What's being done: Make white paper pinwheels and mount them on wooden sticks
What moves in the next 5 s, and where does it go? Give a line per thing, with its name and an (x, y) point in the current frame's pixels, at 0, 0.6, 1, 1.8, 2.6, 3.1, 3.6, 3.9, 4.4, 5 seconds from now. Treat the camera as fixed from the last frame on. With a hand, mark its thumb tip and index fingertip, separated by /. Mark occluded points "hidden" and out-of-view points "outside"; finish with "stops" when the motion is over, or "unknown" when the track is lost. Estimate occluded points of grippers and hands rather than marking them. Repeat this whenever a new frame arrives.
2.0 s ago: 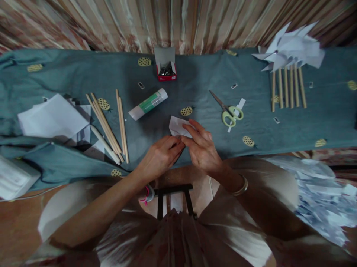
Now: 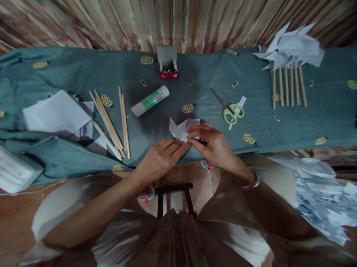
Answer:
left hand: (180, 152)/(188, 147) (182, 151)/(188, 146) (181, 151)/(188, 146) (182, 151)/(188, 147) (182, 151)/(187, 147) (181, 150)/(187, 146) (181, 149)/(187, 147) (181, 150)/(187, 146) (179, 148)/(185, 144) (173, 140)/(179, 137)
right hand: (190, 139)/(186, 141) (188, 138)/(185, 139) (189, 139)/(185, 135) (191, 142)/(188, 142) (190, 143)/(185, 140) (190, 144)/(183, 138) (190, 145)/(180, 136) (191, 144)/(180, 136) (198, 125)/(194, 115) (201, 131)/(199, 126)

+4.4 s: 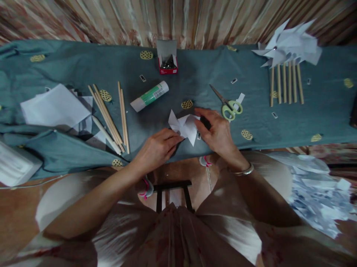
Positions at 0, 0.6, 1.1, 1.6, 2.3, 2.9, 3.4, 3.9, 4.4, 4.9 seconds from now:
left hand: (178, 143)/(184, 140) (172, 135)/(178, 133) (173, 135)/(175, 132) (176, 133)/(177, 132) (176, 130)/(176, 132) (176, 131)/(176, 133) (176, 131)/(176, 133) (182, 137)/(184, 132) (182, 136)/(183, 134) (186, 139)/(182, 135)
right hand: (197, 121)/(193, 111) (200, 127)/(198, 122) (201, 126)/(199, 123) (193, 135)/(188, 135) (191, 139)/(184, 132) (190, 137)/(182, 130) (190, 135)/(182, 131) (190, 134)/(181, 131) (188, 134)/(180, 134) (200, 127)/(194, 118)

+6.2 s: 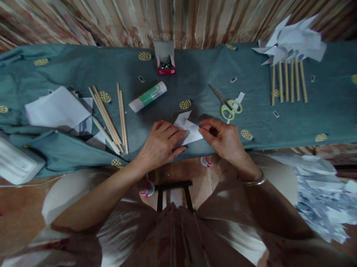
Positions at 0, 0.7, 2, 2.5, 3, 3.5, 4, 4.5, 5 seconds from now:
left hand: (187, 146)/(186, 133) (184, 143)/(183, 144) (180, 147)/(185, 145) (181, 147)/(188, 142) (181, 148)/(187, 143) (182, 149)/(187, 143) (183, 146)/(187, 142) stops
right hand: (202, 129)/(198, 126) (201, 142)/(193, 134) (188, 135)/(185, 138) (186, 134)/(184, 137) (185, 135)/(184, 134) (186, 135)/(185, 136) (189, 134)/(187, 133) (189, 134)/(187, 135) (190, 135)/(183, 134)

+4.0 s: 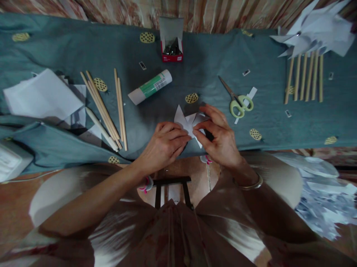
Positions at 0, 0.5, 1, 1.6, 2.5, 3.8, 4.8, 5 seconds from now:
white paper pinwheel: (188, 125) (188, 124) (188, 124) (184, 126) (187, 126) (190, 127) (192, 113) (189, 102)
left hand: (187, 144)/(192, 140) (187, 143)/(191, 139) (188, 142)/(192, 139) (172, 128)/(183, 126) (184, 126)/(186, 126) (185, 126)/(183, 120) (199, 120)/(192, 106) (196, 111)/(187, 97)
right hand: (195, 131)/(193, 131) (195, 132)/(192, 132) (195, 133)/(187, 131) (193, 136)/(184, 133) (196, 137)/(185, 132) (200, 134)/(199, 135) (192, 140)/(184, 139) (192, 132)/(184, 129)

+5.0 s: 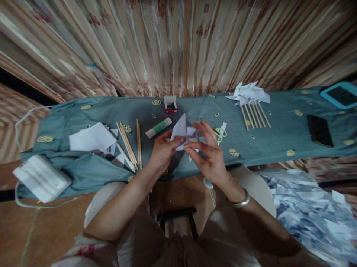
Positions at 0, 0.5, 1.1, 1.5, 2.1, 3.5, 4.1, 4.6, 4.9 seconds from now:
white paper pinwheel: (184, 135) (176, 125) (178, 126) (179, 126) (178, 125) (193, 133) (191, 136) (193, 138) (193, 141)
left hand: (188, 139)/(183, 132) (179, 130)/(174, 126) (184, 132)/(177, 125) (184, 131)/(177, 126) (180, 129)/(173, 123) (175, 135)/(169, 115) (182, 141)/(184, 138) (188, 141)/(187, 142) (188, 145)/(189, 144)
right hand: (187, 149)/(183, 148) (182, 135)/(182, 135) (183, 135)/(184, 136) (183, 134)/(183, 136) (191, 132)/(191, 125) (192, 133)/(196, 136) (191, 137)/(192, 135) (193, 138)/(192, 136) (191, 141)/(192, 138)

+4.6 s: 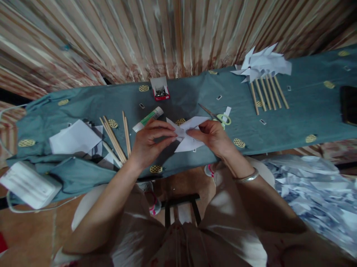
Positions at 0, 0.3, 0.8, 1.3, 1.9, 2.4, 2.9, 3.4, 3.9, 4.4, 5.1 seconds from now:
white paper pinwheel: (185, 133) (185, 136) (184, 136) (182, 136) (180, 135) (179, 135) (179, 136) (180, 127) (177, 130) (175, 129) (170, 127)
left hand: (179, 137)/(178, 138) (179, 142)/(181, 141) (178, 141)/(182, 142) (177, 138)/(178, 139) (174, 138)/(176, 139) (173, 138)/(176, 139) (174, 138)/(176, 140) (183, 133)/(174, 119) (180, 131)/(178, 130) (176, 129)/(175, 128) (172, 127)/(173, 126)
right hand: (184, 133)/(185, 130) (184, 136)/(185, 132) (181, 138)/(182, 134) (181, 138)/(183, 134) (179, 138)/(181, 136) (178, 139)/(178, 135) (178, 138)/(178, 134) (180, 127)/(182, 128) (176, 131)/(179, 130) (177, 129)/(179, 126) (184, 141)/(180, 137)

